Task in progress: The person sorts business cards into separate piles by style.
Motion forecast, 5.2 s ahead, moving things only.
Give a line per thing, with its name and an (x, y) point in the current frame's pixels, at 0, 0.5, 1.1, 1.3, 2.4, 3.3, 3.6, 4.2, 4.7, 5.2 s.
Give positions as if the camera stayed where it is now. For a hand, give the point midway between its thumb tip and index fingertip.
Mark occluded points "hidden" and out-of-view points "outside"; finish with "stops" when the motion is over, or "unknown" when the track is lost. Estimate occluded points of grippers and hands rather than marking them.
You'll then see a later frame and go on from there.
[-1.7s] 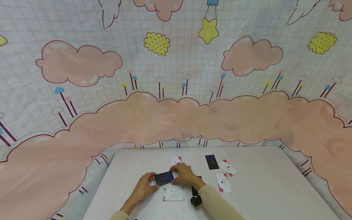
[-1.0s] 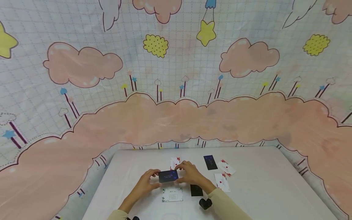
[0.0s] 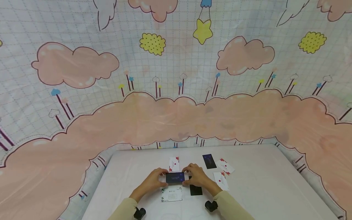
left hand: (165, 178) (165, 180) (165, 179) (164, 179) (176, 174) (185, 178) (186, 178) (187, 180) stops
right hand: (178, 178) (179, 179) (180, 178) (182, 177) (194, 181) (197, 191) stops

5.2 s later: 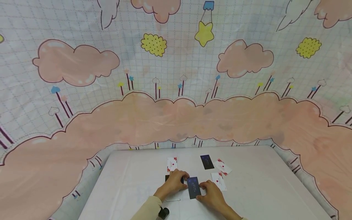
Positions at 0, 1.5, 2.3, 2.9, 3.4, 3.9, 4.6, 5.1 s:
dark blue business card: (194, 188) (196, 181) (193, 180) (189, 176) (182, 175) (175, 174) (174, 176) (173, 178)
left hand: (185, 182) (187, 177) (183, 178) (178, 175) (171, 176) (165, 175) (164, 177) (163, 179)
right hand: (194, 192) (194, 186) (196, 182) (193, 177) (187, 175) (180, 174) (178, 176) (177, 178)

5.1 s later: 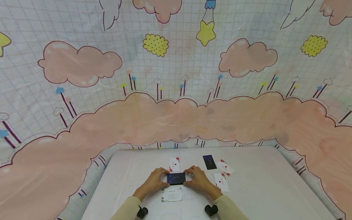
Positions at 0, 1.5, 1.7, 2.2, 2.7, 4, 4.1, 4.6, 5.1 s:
left hand: (166, 179) (164, 178) (163, 177) (168, 171) (179, 163) (195, 157) (195, 157) (194, 159) (196, 161)
right hand: (180, 178) (182, 178) (184, 177) (189, 174) (200, 172) (210, 163) (210, 163) (209, 164) (208, 166)

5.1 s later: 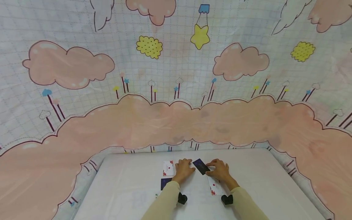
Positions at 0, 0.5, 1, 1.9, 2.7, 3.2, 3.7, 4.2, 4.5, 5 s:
dark blue business card: (201, 167) (201, 167) (200, 167) (202, 167) (201, 164) (199, 166) (195, 166) (190, 168) (186, 168) (179, 172)
left hand: (190, 164) (191, 166) (190, 166) (192, 167) (192, 161) (190, 164) (186, 165) (180, 167) (176, 168) (169, 172)
right hand: (202, 169) (203, 169) (203, 170) (202, 171) (202, 167) (200, 168) (197, 167) (192, 169) (188, 169) (182, 172)

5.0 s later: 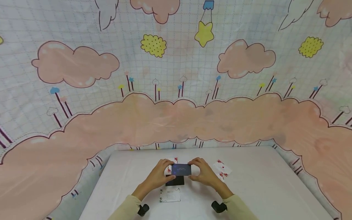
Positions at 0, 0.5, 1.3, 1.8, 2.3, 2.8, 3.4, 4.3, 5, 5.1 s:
dark blue business card: (181, 170) (177, 174) (175, 180) stops
left hand: (171, 170) (167, 173) (165, 181) (165, 182) (165, 183) (164, 182) (162, 180) (161, 162) (165, 161) (165, 161)
right hand: (184, 171) (181, 174) (177, 180) (177, 181) (177, 181) (177, 181) (178, 178) (176, 168) stops

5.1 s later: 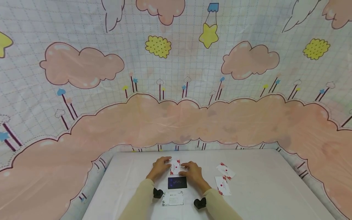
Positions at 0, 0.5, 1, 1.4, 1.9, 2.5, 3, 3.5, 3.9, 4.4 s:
white business card with red flowers: (175, 167) (175, 167) (175, 167) (175, 168) (175, 167) (180, 162) (185, 161) (191, 161) (194, 164) (198, 171)
left hand: (168, 161) (167, 162) (167, 163) (167, 164) (167, 163) (170, 160) (176, 158) (180, 159) (185, 161) (189, 170)
right hand: (176, 169) (176, 170) (176, 170) (176, 170) (176, 170) (178, 165) (183, 164) (189, 164) (194, 166) (199, 173)

